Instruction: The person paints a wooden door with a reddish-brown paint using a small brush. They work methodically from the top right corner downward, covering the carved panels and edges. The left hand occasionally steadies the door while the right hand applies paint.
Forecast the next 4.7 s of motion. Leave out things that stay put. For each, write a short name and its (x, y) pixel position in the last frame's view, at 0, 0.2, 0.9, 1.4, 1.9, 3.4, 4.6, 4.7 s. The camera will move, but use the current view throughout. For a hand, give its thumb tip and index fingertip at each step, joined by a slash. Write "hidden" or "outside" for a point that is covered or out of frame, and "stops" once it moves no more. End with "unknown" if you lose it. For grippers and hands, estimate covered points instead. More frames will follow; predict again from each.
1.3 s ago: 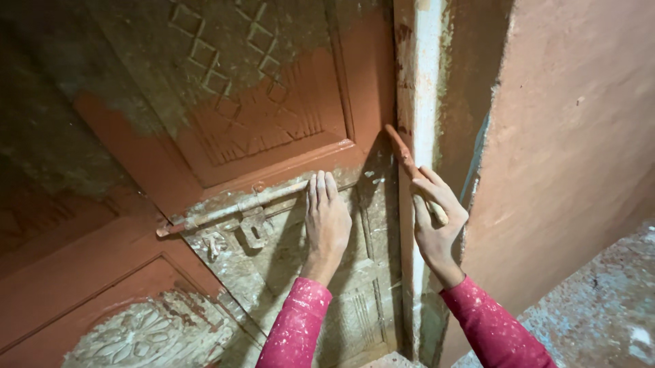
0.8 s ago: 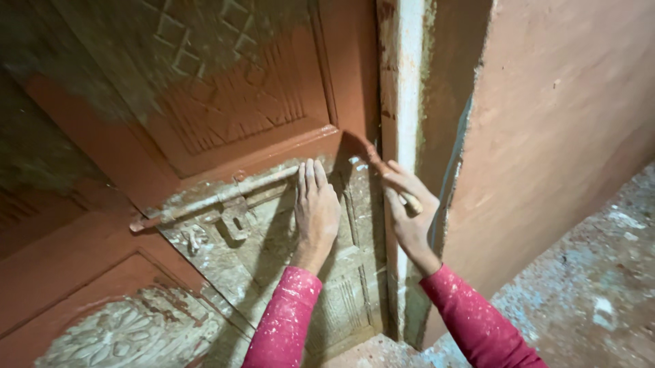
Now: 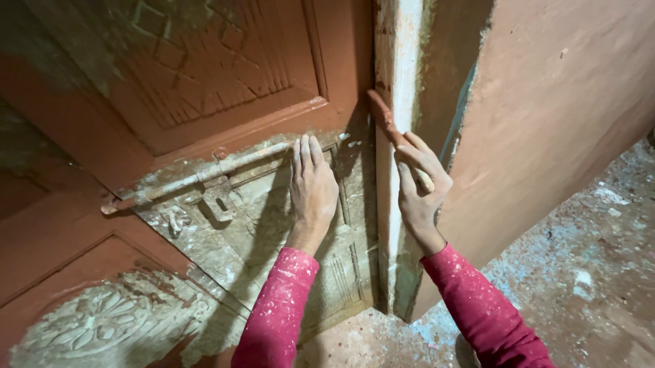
small paintbrush with wooden handle: (400, 142) (379, 148) (355, 155) (361, 155) (333, 165) (331, 127) (373, 147) (387, 142)
left hand: (323, 162)/(310, 137) (322, 163)/(308, 137) (292, 169)/(278, 143) (289, 169)/(274, 142) (287, 175)/(271, 143) (283, 171)/(267, 142) (298, 163)/(284, 137) (299, 162)/(284, 136)
right hand: (401, 162)/(400, 146) (382, 173)/(380, 157) (357, 174)/(356, 160) (365, 172)/(365, 158) (339, 180)/(338, 168) (345, 138)/(337, 128) (379, 160)/(378, 150) (389, 157)/(389, 146)

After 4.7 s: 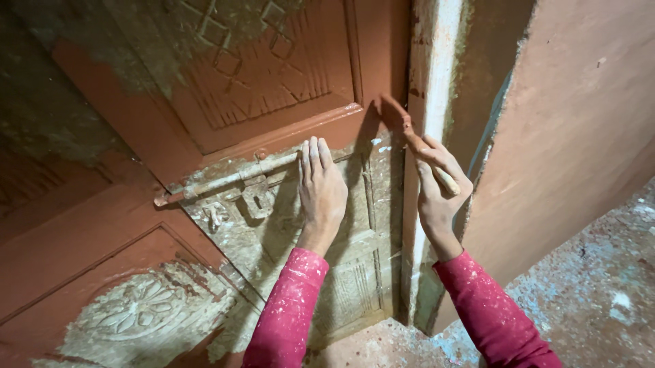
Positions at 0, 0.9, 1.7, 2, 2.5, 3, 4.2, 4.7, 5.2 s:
small paintbrush with wooden handle: (420, 146) (406, 147) (390, 154) (395, 146) (372, 162) (399, 145) (338, 163) (317, 177) (348, 162)
left hand: (331, 165)/(318, 139) (338, 161)/(328, 134) (328, 165)/(315, 138) (328, 165)/(313, 139) (322, 167)/(308, 140) (318, 165)/(306, 139) (291, 175)/(277, 148) (288, 179)/(273, 149) (276, 179)/(265, 154)
right hand: (421, 161)/(422, 150) (409, 170)/(409, 155) (393, 172)/(391, 162) (399, 161)/(399, 148) (376, 179)/(374, 167) (401, 164)/(400, 151) (345, 177)/(344, 165) (319, 194)/(317, 184) (345, 177)/(345, 163)

